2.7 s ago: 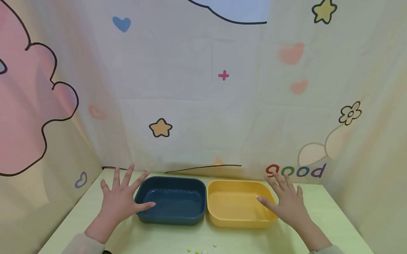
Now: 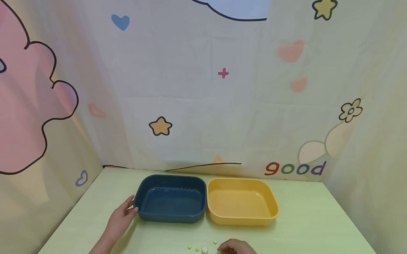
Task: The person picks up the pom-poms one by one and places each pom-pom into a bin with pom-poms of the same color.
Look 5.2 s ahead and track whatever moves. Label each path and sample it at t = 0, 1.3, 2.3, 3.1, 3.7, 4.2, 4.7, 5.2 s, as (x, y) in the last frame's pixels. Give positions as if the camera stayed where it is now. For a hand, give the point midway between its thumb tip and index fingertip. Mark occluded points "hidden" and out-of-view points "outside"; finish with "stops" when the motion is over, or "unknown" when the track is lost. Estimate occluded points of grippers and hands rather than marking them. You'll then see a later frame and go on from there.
yellow pom-pom: hidden (220, 249) (238, 198) (243, 168) (241, 166) (238, 172) (236, 181) (237, 185)
right hand: (220, 246) (221, 243) (237, 195) (242, 167) (240, 165) (238, 171) (236, 179) (236, 183)

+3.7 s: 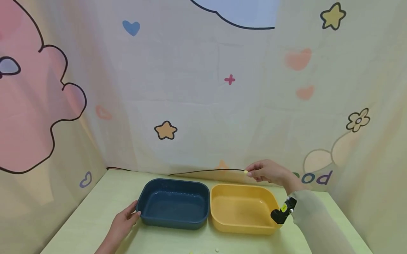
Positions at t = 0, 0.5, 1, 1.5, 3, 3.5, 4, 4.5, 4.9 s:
yellow pom-pom: (246, 172) (243, 178) (240, 187) (241, 192) (241, 201) stops
right hand: (245, 171) (243, 177) (240, 185) (240, 189) (240, 198) (240, 200) (240, 199) (243, 192) (237, 185)

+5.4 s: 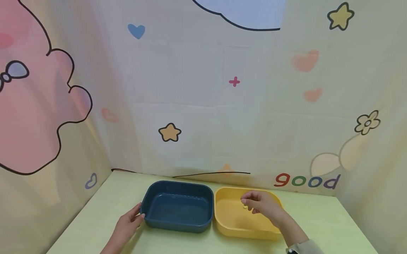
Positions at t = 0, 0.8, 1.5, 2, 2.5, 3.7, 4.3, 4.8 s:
small white pom-pom: (221, 253) (221, 253) (221, 253) (222, 253) (221, 253) (222, 249) (219, 238) (214, 211)
right hand: (240, 196) (229, 233) (224, 243) (223, 247) (224, 248) (222, 244) (219, 232) (214, 208)

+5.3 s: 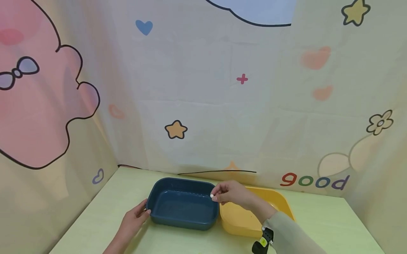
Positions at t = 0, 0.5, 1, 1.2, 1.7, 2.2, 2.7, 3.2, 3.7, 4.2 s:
small white pom-pom: (212, 195) (205, 185) (201, 174) (198, 175) (195, 181) (193, 185) (190, 191) (191, 195) (192, 199) (191, 201)
right hand: (214, 193) (207, 182) (203, 173) (201, 173) (198, 179) (195, 183) (193, 187) (194, 192) (194, 195) (194, 196)

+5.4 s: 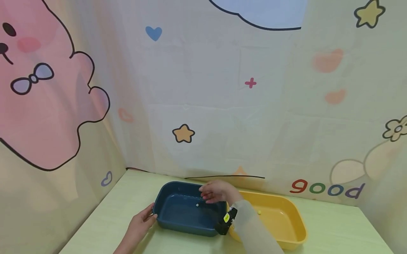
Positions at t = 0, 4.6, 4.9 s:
small yellow pom-pom: hidden outside (264, 244)
right hand: (202, 186) (253, 248) (263, 238)

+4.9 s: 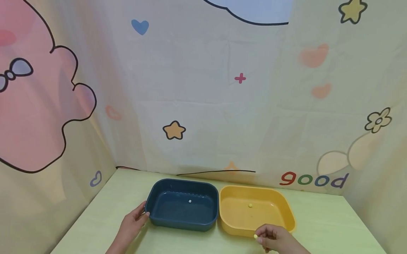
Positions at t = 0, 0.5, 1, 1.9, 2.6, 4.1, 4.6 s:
small yellow pom-pom: (256, 236) (269, 216) (276, 202) (272, 187) (264, 188) (257, 199) (256, 202)
right hand: (254, 230) (266, 213) (272, 200) (268, 185) (261, 186) (255, 197) (255, 198)

